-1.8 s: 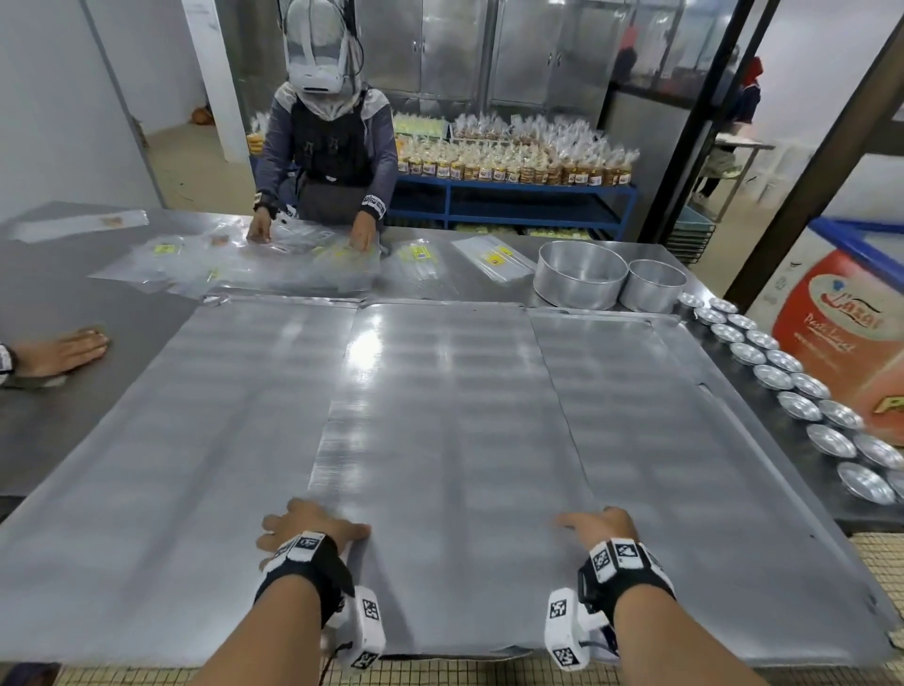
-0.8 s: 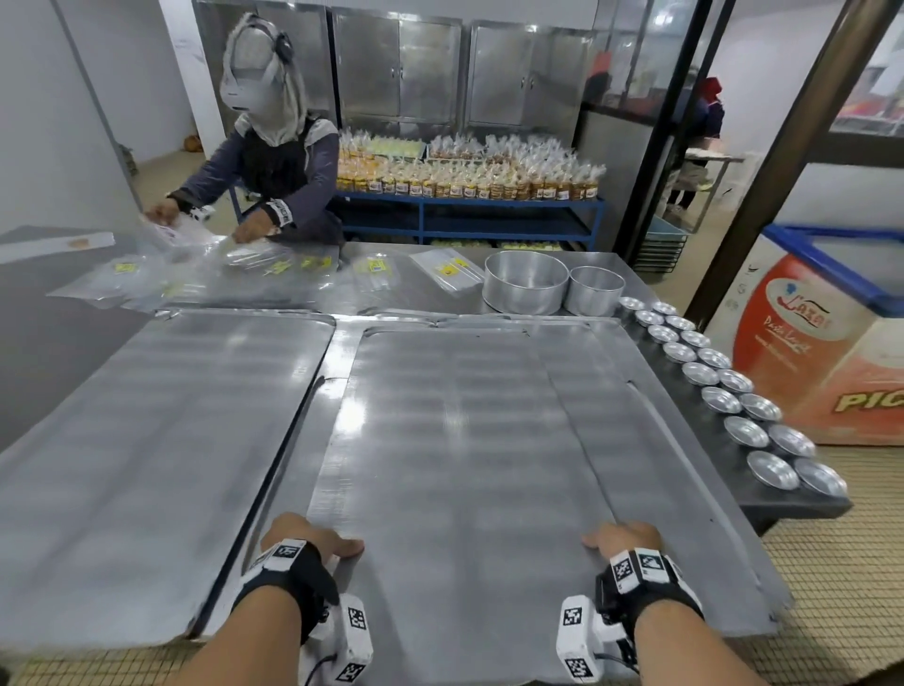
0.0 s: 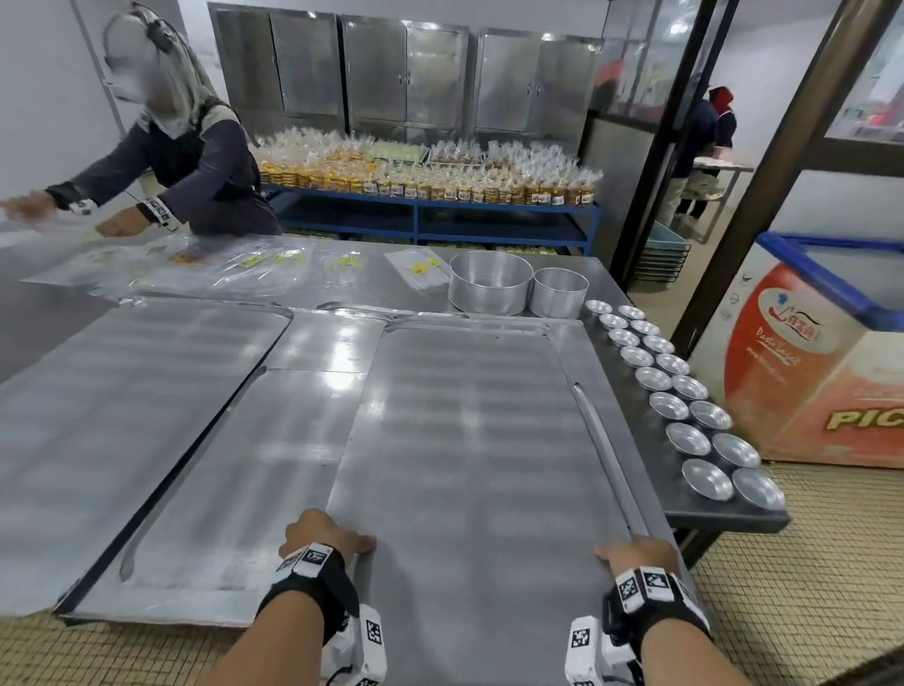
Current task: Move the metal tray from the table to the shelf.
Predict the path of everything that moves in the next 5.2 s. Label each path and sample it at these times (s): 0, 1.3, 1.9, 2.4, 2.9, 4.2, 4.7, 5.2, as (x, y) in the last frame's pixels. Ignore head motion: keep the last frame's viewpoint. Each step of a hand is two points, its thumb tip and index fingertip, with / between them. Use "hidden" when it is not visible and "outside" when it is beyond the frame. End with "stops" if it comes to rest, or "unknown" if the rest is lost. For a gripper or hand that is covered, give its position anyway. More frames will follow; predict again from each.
flat metal baking tray: (480, 467) (485, 449) (450, 454) (403, 471) (395, 469) (379, 483) (379, 488) (336, 489)
left hand: (380, 543)/(337, 538) (390, 520)/(343, 522) (345, 509)/(319, 514) (292, 524)/(265, 526) (250, 502)/(244, 505) (247, 511)/(250, 523) (256, 497)/(239, 515) (232, 461)/(208, 474)
right hand: (598, 556)/(624, 550) (580, 530)/(606, 538) (562, 545)/(592, 548) (499, 586)/(520, 595) (494, 571)/(509, 587) (480, 606)/(500, 623) (474, 607)/(500, 629) (411, 652)/(431, 672)

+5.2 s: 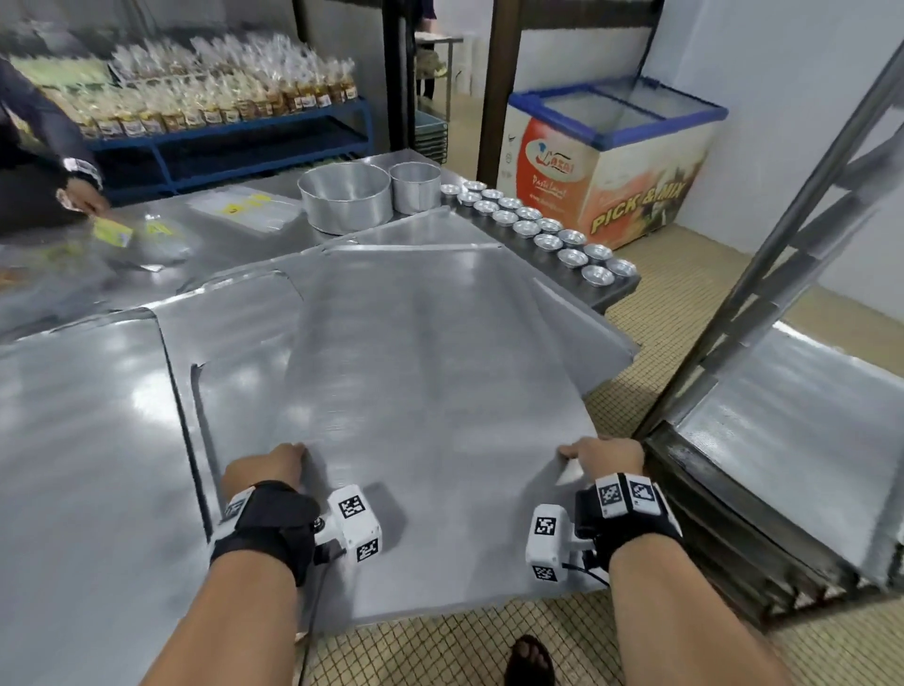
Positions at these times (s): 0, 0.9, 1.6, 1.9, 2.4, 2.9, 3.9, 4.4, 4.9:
flat metal baking tray: (431, 396) (630, 582) (866, 610) outside outside outside outside outside outside
left hand: (299, 445)/(283, 470) (451, 480)/(438, 476) (616, 489)/(597, 483) (663, 462)/(636, 459) (704, 421)/(683, 425) (736, 385)/(699, 388) (760, 350)/(720, 347) (772, 392)/(755, 363) (759, 434)/(785, 387)
right hand: (568, 444)/(578, 450) outside outside outside outside outside outside outside (898, 525)/outside

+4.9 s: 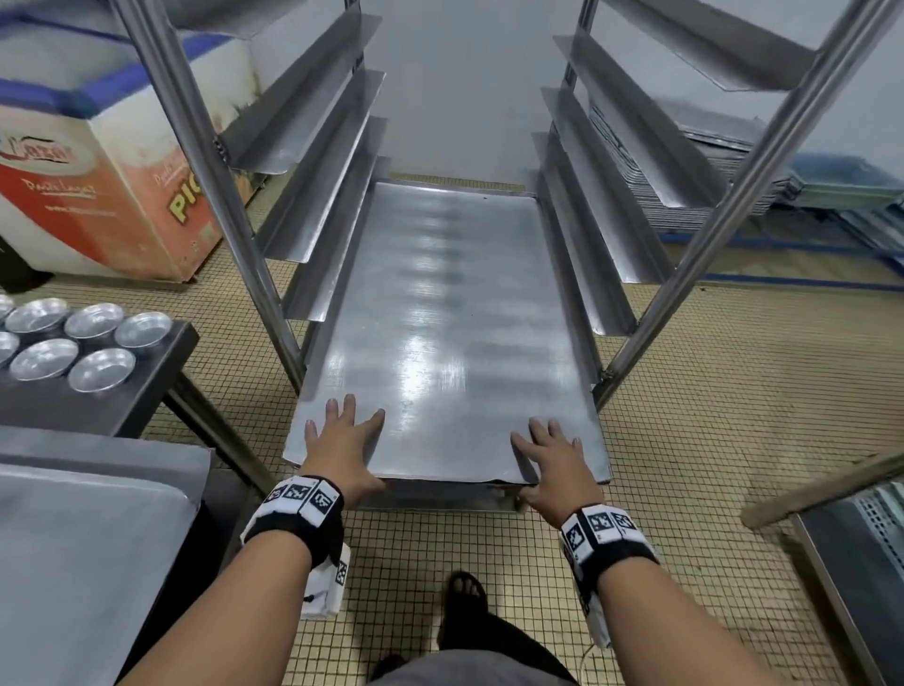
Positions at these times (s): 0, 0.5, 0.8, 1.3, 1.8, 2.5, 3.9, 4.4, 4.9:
flat metal baking tray: (452, 314) (456, 272) (464, 246) (467, 231) (341, 365) stops
flat metal baking tray: (71, 559) (71, 559) (71, 559) (71, 559) (71, 559) outside outside outside outside
left hand: (383, 487)/(380, 404) (393, 430)/(387, 360) (397, 396)/(391, 330) (398, 374)/(393, 314) (338, 437)/(339, 400) outside unknown
right hand: (521, 488)/(513, 428) (514, 431)/(508, 382) (511, 397)/(506, 354) (509, 376)/(505, 335) (462, 419)/(466, 378) outside outside outside outside

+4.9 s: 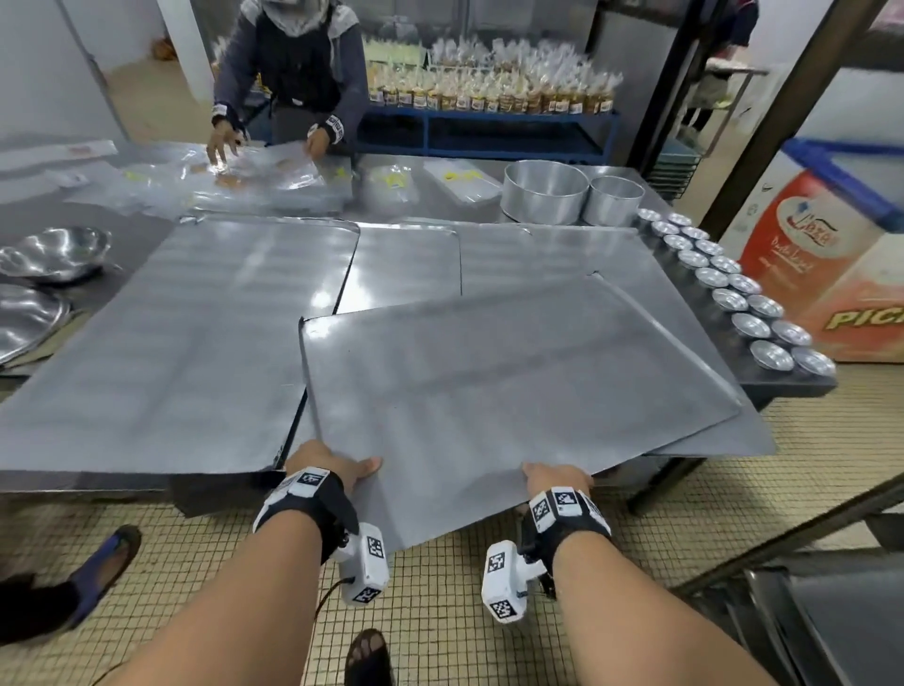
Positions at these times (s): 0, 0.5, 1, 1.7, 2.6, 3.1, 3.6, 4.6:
flat metal baking tray: (494, 393) (512, 418) (521, 450) (537, 459) (422, 429) (356, 415) (292, 401) (289, 369)
left hand: (380, 462)/(337, 466) (429, 512)/(365, 510) (420, 414)/(391, 381) unknown
right hand: (525, 474)/(570, 489) (586, 507)/(608, 532) (605, 520)/(622, 544) (585, 525)/(613, 574) (461, 483)/(484, 504) (358, 455)/(377, 464) (255, 429)/(277, 431) (264, 375)/(291, 363)

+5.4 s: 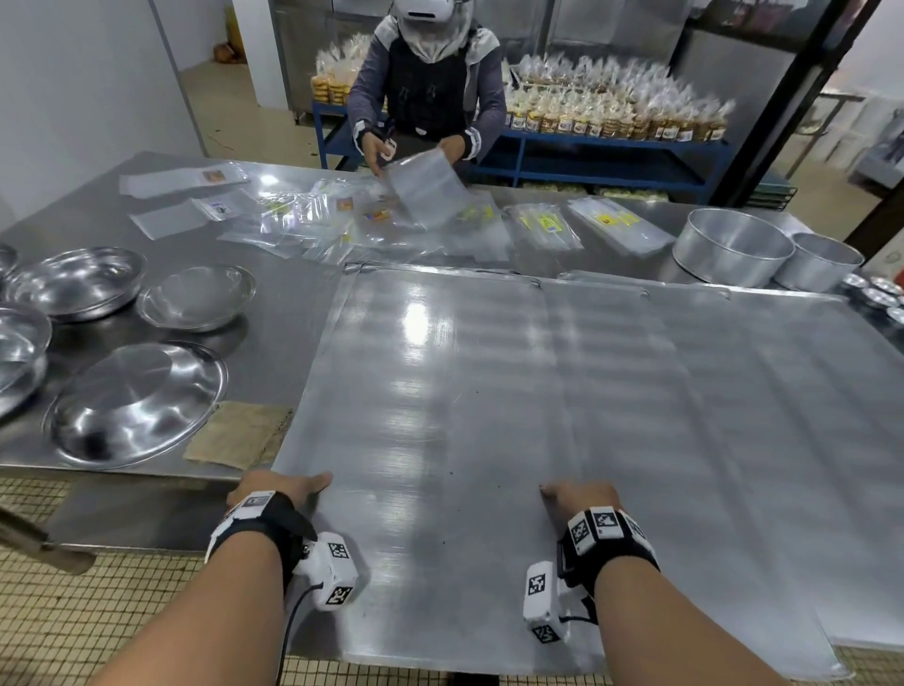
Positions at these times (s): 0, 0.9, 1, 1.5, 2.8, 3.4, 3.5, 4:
flat metal baking tray: (441, 431) (500, 539) (538, 557) outside hidden outside outside outside
left hand: (336, 474)/(286, 493) (361, 511)/(324, 515) (385, 512)/(355, 519) (652, 555)/(581, 520) outside outside outside outside
right hand: (540, 483)/(559, 495) (652, 601)/(666, 610) (686, 625)/(704, 651) outside unknown

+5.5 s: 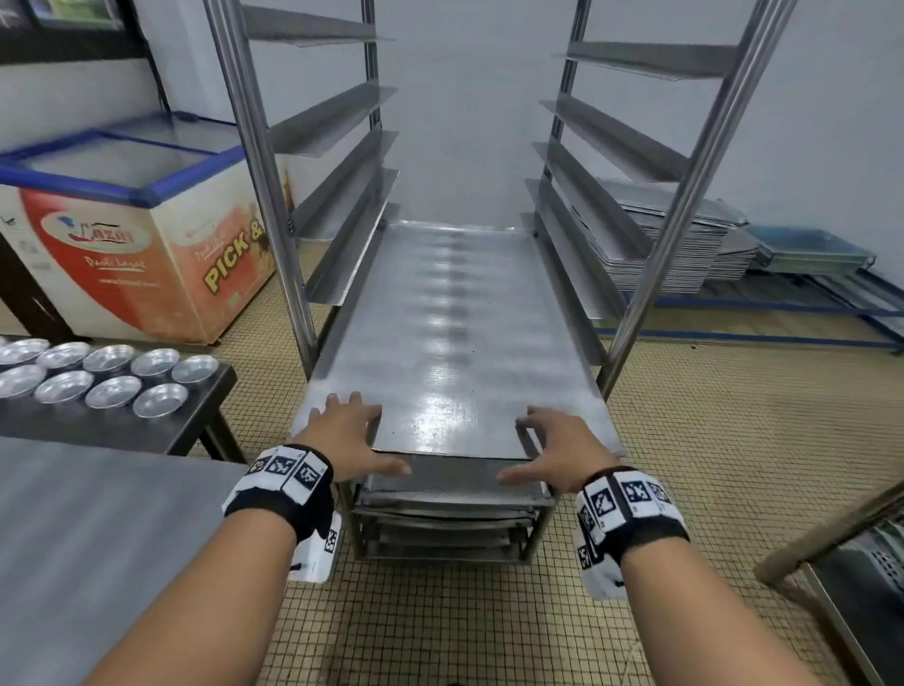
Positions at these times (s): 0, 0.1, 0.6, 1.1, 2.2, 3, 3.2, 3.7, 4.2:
flat metal baking tray: (455, 332) (456, 332) (466, 289) (476, 257) (440, 287) hidden hidden hidden hidden
left hand: (408, 465)/(376, 414) (385, 464)/(375, 415) (387, 404)/(392, 363) (396, 358)/(398, 332) (168, 583)/(151, 560) outside outside outside unknown
right hand: (500, 477)/(521, 439) (520, 476)/(521, 447) (528, 405)/(516, 376) (525, 363)/(513, 337) (336, 484)/(335, 482) outside outside outside outside

